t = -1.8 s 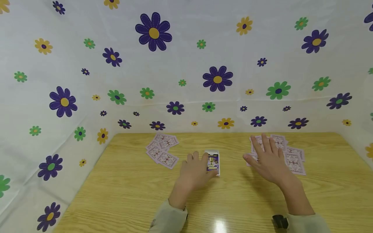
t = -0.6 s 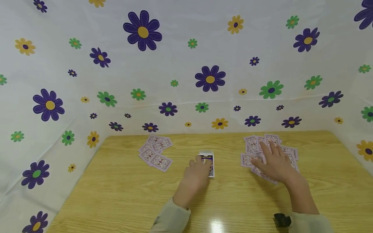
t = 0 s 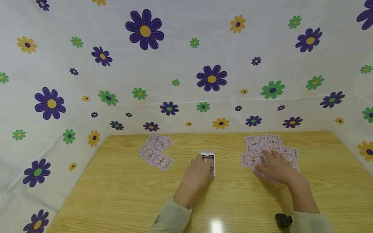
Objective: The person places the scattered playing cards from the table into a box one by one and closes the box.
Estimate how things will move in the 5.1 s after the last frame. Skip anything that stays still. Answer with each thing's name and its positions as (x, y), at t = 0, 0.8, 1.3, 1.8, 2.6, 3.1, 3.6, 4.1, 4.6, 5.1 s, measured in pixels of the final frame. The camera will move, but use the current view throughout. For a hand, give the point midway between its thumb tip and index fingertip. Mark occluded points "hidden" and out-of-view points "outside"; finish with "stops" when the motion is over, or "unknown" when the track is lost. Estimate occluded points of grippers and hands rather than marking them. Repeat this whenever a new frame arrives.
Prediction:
purple playing card box: (208, 164) (208, 166) (203, 172) (192, 162) (189, 157) (194, 156) (204, 161) (208, 166) (211, 168) (214, 167)
pink-backed playing card: (262, 172) (262, 169) (261, 170) (263, 172) (256, 168) (248, 150) (235, 153) (232, 164) (229, 167) (226, 161)
left hand: (205, 166) (198, 168) (191, 170) (182, 160) (182, 155) (186, 155) (194, 159) (198, 161) (200, 163) (203, 163)
right hand: (249, 156) (254, 166) (254, 169) (257, 169) (249, 161) (245, 148) (237, 152) (231, 159) (227, 159) (221, 155)

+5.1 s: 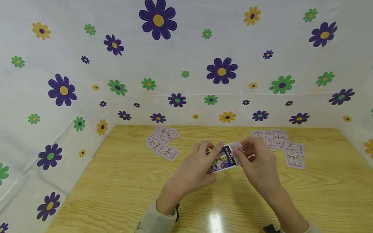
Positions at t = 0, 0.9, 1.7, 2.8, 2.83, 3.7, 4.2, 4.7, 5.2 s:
purple playing card box: (222, 159) (218, 154) (220, 155) (210, 149) stops
pink-backed playing card: (259, 155) (259, 155) (259, 155) (259, 155) (259, 155) (263, 165) (265, 165) (267, 163) (260, 164)
left hand: (211, 155) (204, 151) (212, 151) (203, 146) stops
right hand: (229, 147) (214, 153) (214, 154) (269, 144) (267, 145) (260, 167) (261, 165) (262, 166) (255, 159)

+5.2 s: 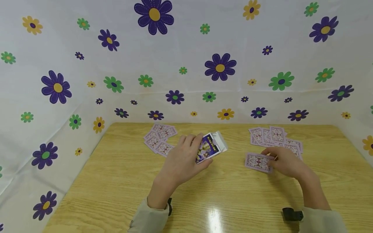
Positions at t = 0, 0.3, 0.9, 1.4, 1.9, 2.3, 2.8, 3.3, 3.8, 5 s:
purple playing card box: (207, 148) (208, 148) (209, 148) (211, 150) (213, 152) (215, 154) (216, 156) stops
pink-backed playing card: (259, 162) (258, 156) (256, 142) (255, 138) (247, 143) (243, 147) (238, 152) (236, 153) (233, 154) hidden
left hand: (200, 146) (201, 146) (202, 147) (204, 148) (207, 150) (209, 151) (210, 153) (213, 154) (213, 155) (211, 153)
right hand: (254, 156) (253, 149) (257, 141) (255, 137) (247, 140) (243, 143) (239, 146) (232, 146) (226, 150) (227, 149)

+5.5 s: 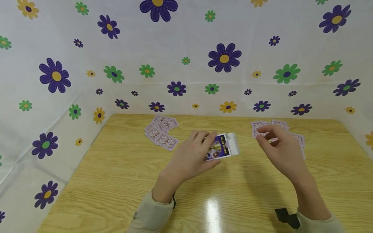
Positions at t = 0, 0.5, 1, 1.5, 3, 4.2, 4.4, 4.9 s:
purple playing card box: (217, 148) (215, 146) (211, 144) stops
pink-backed playing card: (300, 149) (300, 149) (300, 149) (298, 149) (291, 161) (291, 153) (287, 151) (282, 145)
right hand: (248, 134) (265, 133) (286, 145) (283, 156) (286, 163) (280, 150) (279, 144) (280, 131)

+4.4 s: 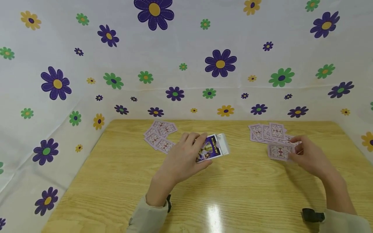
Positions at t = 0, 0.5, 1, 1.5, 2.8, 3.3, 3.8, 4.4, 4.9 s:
pink-backed playing card: (282, 152) (277, 146) (260, 139) (240, 135) (235, 139) (234, 139) (231, 142) (226, 144) (224, 144)
right hand: (276, 146) (276, 133) (261, 133) (243, 131) (238, 136) (237, 136) (233, 139) (225, 140) (217, 142)

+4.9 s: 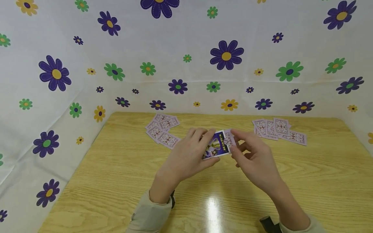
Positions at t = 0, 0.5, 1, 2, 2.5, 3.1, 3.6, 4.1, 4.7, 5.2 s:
purple playing card box: (216, 144) (216, 145) (216, 145) (212, 142) (208, 140) (205, 139) (206, 140) (205, 141) (204, 141) (206, 144)
pink-backed playing card: (282, 126) (282, 126) (282, 126) (282, 126) (282, 126) (282, 126) (287, 126) (279, 122) (248, 128) (244, 133)
left hand: (210, 143) (210, 143) (209, 144) (206, 140) (202, 139) (199, 138) (200, 139) stops
right hand: (222, 138) (221, 141) (216, 146) (259, 122) (269, 129) (273, 131) (279, 126) (271, 120) (241, 131) (237, 135)

